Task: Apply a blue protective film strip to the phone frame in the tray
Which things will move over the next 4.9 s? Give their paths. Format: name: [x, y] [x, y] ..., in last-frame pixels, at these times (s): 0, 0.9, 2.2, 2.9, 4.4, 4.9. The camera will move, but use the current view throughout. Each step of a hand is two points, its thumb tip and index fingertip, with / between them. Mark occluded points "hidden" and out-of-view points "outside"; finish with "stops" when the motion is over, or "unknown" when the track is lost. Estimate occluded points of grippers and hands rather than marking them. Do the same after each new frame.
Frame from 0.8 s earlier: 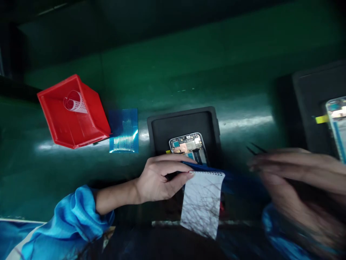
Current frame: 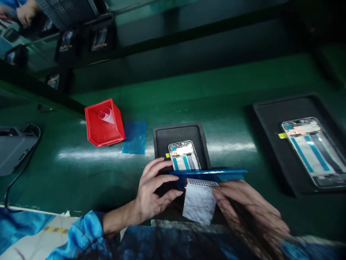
black tweezers: [241, 211] [227, 210] [219, 213] [220, 221] [227, 205] [218, 187]
blue protective film sheet: [208, 176] [211, 178] [208, 178] [208, 178] [209, 177] [202, 182]
white sticker sheet: [200, 201] [187, 202] [188, 207] [191, 227] [183, 223] [183, 205]
left hand: [181, 191]/[176, 182] [179, 189]/[179, 187] [182, 208]/[187, 199] [186, 214]/[189, 212] [178, 202]/[177, 201] [183, 189]/[181, 187]
right hand: [217, 195]/[210, 194] [199, 189]/[192, 186] [195, 202]/[188, 197] [199, 205]/[191, 213] [202, 195]/[197, 191] [196, 174]/[194, 175]

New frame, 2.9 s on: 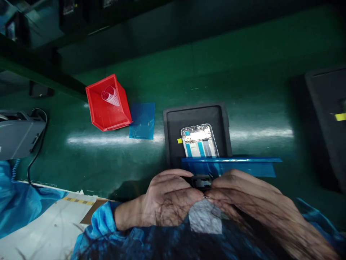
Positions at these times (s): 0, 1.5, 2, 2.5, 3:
black tweezers: [242, 213] [253, 197] [240, 175] [263, 179] [268, 185]
blue protective film sheet: [230, 166] [230, 165] [219, 169] stops
white sticker sheet: [205, 215] [196, 210] [196, 192] [195, 184] [195, 184]
left hand: [200, 202]/[203, 201] [190, 190]/[188, 188] [195, 176]/[194, 173] [192, 170]/[193, 170] [194, 171]/[193, 169]
right hand: [216, 194]/[206, 202] [219, 183]/[213, 179] [212, 160]/[209, 162] [237, 180]/[248, 188] [238, 184]/[248, 190]

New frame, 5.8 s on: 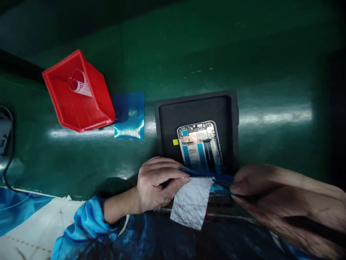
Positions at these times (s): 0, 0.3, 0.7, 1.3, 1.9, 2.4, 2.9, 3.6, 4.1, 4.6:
black tweezers: [281, 215] [281, 217] [274, 215] [269, 211] [269, 207] [277, 130] [272, 132] [256, 149] [285, 141] [248, 173]
blue protective film sheet: [219, 178] [219, 178] [218, 179] [214, 179] [216, 180] [226, 182] [224, 180] [225, 181] [228, 183] [226, 209]
white sticker sheet: [191, 202] [191, 202] [191, 203] [192, 204] [192, 204] [193, 202] [193, 201] [193, 202] [192, 205] [183, 213]
left hand: [190, 182]/[190, 181] [190, 180]/[188, 179] [191, 180]/[189, 180] [193, 182]/[189, 181] [193, 180]/[190, 182] [190, 180]/[189, 180] [191, 180]/[190, 179] [190, 182]/[190, 180] [188, 181]/[188, 182] [179, 192]/[177, 184]
right hand: [235, 211]/[257, 222] [240, 213]/[266, 225] [242, 214]/[250, 225] [241, 190]/[253, 213] [231, 203]/[251, 217] [224, 128]/[246, 133] [222, 126]/[239, 133] [214, 136]/[223, 146] [217, 136]/[233, 141] [227, 161]/[229, 150]

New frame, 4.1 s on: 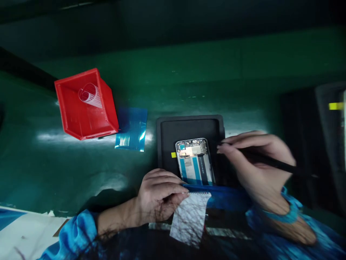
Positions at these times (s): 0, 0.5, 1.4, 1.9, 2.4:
black tray with phone frame: [192, 159] [193, 160] [175, 36] [175, 36] [166, 35]
black tray with phone frame: [335, 137] [335, 137] outside [204, 160] [184, 167]
black tweezers: [262, 160] [236, 186] outside [247, 161] [183, 84]
blue protective film sheet: [222, 195] [221, 220] [222, 212] [205, 205] [191, 198]
white sticker sheet: [190, 217] [181, 226] [170, 207] stops
left hand: [186, 193]/[186, 193] [178, 203]/[175, 196] [171, 185]/[168, 180] unknown
right hand: [211, 152]/[224, 157] [219, 175]/[220, 165] outside [235, 159]/[233, 148] [167, 78]/[174, 76]

